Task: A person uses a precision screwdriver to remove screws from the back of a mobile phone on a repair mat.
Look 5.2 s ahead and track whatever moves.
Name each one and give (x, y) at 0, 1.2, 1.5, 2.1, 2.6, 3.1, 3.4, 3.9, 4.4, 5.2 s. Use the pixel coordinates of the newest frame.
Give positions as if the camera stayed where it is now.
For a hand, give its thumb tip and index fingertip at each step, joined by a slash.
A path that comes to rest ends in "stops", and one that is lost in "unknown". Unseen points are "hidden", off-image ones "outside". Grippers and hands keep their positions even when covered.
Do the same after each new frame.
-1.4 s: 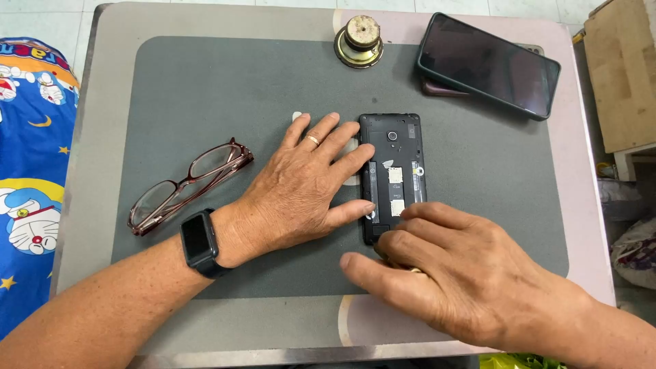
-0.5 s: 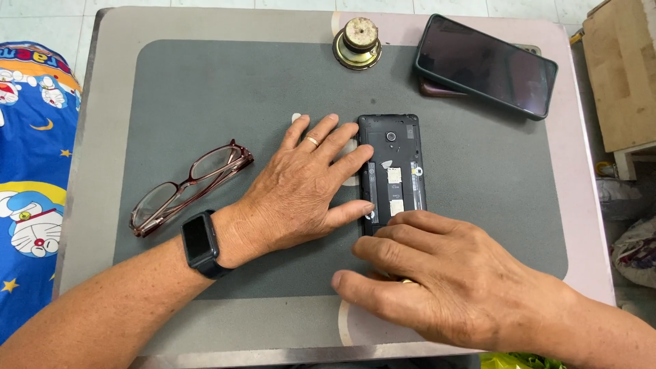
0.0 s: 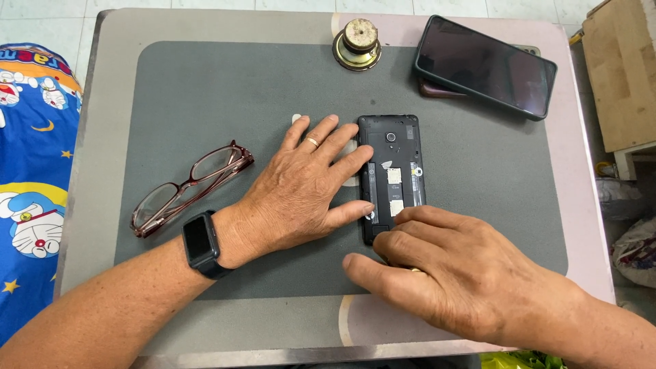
precision screwdriver: (410, 270) (407, 257) (403, 263) (409, 269) (394, 249) (409, 274) (411, 270) (409, 272) (401, 257) (417, 262)
right hand: (384, 263)/(355, 260) (380, 249)/(364, 247) (375, 259)/(350, 258) (375, 262)/(351, 266) (390, 241)/(368, 249) (376, 279)/(347, 281) (377, 272)/(353, 269) (381, 264)/(355, 267) (390, 254)/(364, 249) (383, 261)/(353, 255)

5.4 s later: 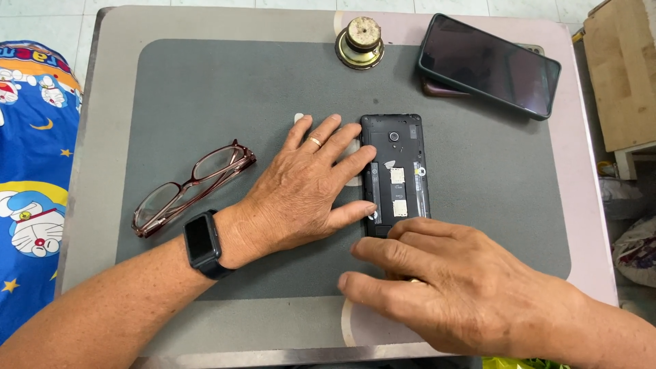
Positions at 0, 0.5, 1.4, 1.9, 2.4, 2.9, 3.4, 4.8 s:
precision screwdriver: (410, 279) (418, 266) (408, 264) (407, 265) (410, 268) (411, 274) (404, 268) (396, 250)
right hand: (378, 283)/(351, 281) (390, 256)/(360, 255) (395, 260)/(360, 259) (387, 248)/(361, 255) (384, 255)/(355, 265) (390, 269)/(348, 275) (387, 267)/(351, 266) (397, 244)/(382, 256)

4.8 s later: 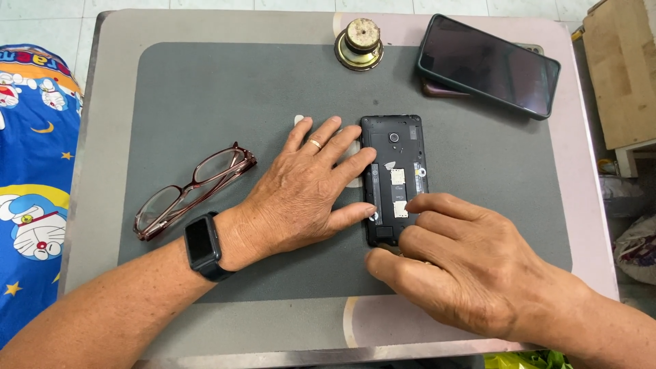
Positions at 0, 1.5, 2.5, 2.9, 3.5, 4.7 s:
precision screwdriver: (396, 251) (394, 255) (401, 261) (399, 258) (404, 262) hidden
right hand: (397, 245)/(382, 257) (384, 258)/(375, 258) (380, 261)/(370, 263) (382, 261)/(371, 260) (393, 262)/(370, 261) (392, 238)/(379, 244)

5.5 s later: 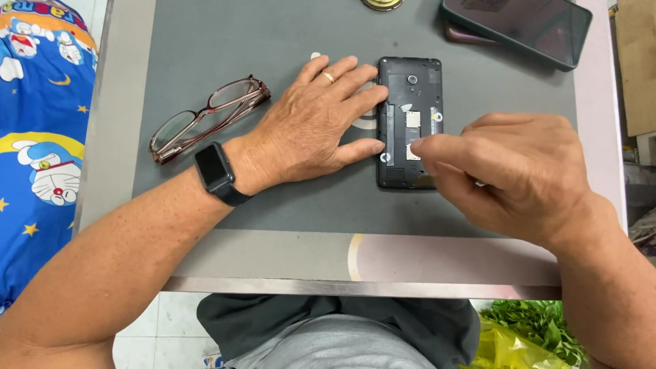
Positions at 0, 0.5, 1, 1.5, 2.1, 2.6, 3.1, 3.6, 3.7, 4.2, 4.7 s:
black phone with back cover removed: (411, 123) (411, 123) (410, 124) (414, 98) stops
left hand: (378, 148)/(383, 95) (380, 148)/(386, 92) (387, 205)/(405, 118) (401, 170)/(406, 92) (390, 138)/(405, 101) stops
right hand: (441, 141)/(423, 150) (442, 139)/(425, 154) (446, 157)/(418, 167) (432, 118)/(410, 120) (436, 130)/(422, 133) (419, 131)/(410, 130) (435, 133)/(413, 126) (434, 129)/(418, 126) (448, 142)/(407, 137) (447, 132)/(408, 130) (441, 132)/(422, 143)

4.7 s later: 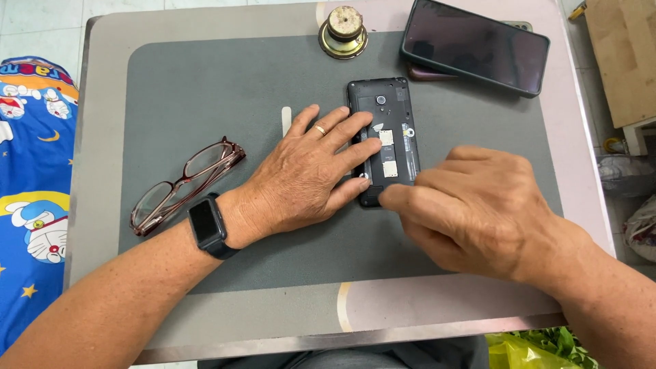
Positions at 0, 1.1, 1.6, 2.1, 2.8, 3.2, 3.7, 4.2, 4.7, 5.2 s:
right hand: (408, 188)/(391, 200) (434, 184)/(387, 179) (399, 185)/(397, 197) (394, 192)/(384, 186) (408, 185)/(387, 191) (409, 204)/(377, 205) (407, 199)/(383, 197) (404, 193)/(387, 190) (401, 196)/(378, 196) (407, 192)/(376, 200)

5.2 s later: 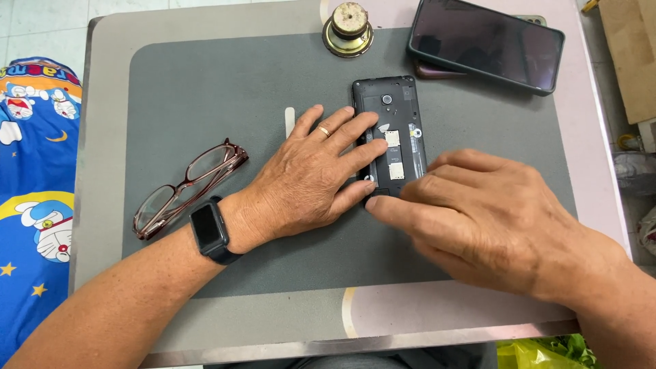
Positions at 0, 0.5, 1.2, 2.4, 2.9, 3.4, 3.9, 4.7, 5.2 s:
right hand: (413, 196)/(380, 205) (399, 202)/(374, 210) (421, 203)/(373, 222) (414, 197)/(378, 202) (414, 206)/(372, 214) (412, 200)/(379, 204) (422, 200)/(375, 211) (403, 201)/(373, 199) (415, 205)/(375, 215)

